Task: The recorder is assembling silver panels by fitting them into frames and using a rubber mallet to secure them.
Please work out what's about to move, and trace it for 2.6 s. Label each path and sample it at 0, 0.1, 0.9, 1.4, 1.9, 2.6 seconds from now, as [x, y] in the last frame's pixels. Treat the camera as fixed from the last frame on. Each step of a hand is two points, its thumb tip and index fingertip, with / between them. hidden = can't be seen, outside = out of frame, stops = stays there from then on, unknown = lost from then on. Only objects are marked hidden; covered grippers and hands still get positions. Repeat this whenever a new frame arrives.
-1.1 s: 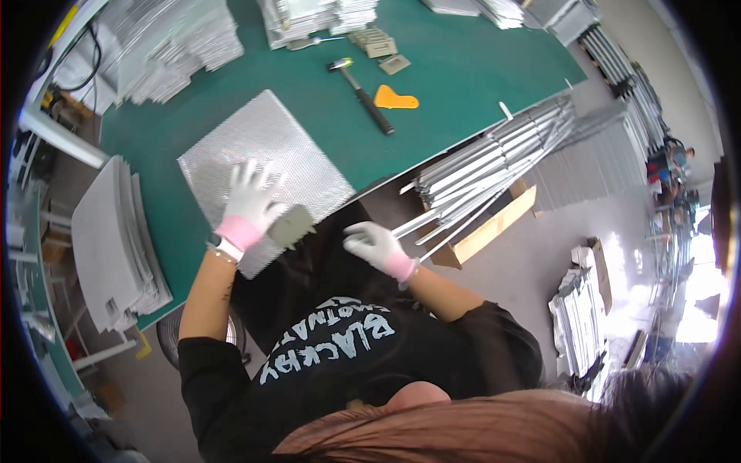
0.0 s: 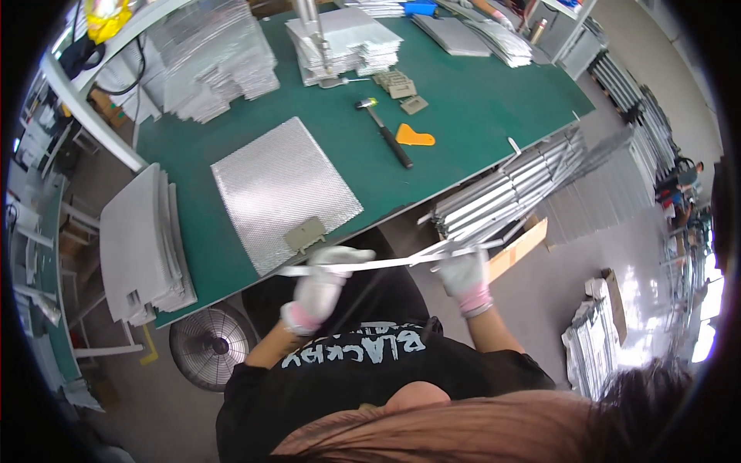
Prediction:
silver mesh panel with latch: [285, 192] [285, 192] [285, 192] [274, 179] [270, 176] [257, 188]
long silver frame strip: [411, 259] [385, 280] [394, 262] [382, 267] [377, 264] [384, 247]
left hand: [317, 264]/[349, 251] [200, 279]/[241, 262] [308, 277]/[291, 260] [329, 192]/[341, 187] [330, 188]/[341, 185] [222, 243]/[226, 232]
right hand: [475, 244]/[464, 249] [515, 237]/[508, 241] [357, 174]/[348, 179] [360, 222]/[354, 194] [350, 213]/[343, 190] [331, 192]/[326, 190]

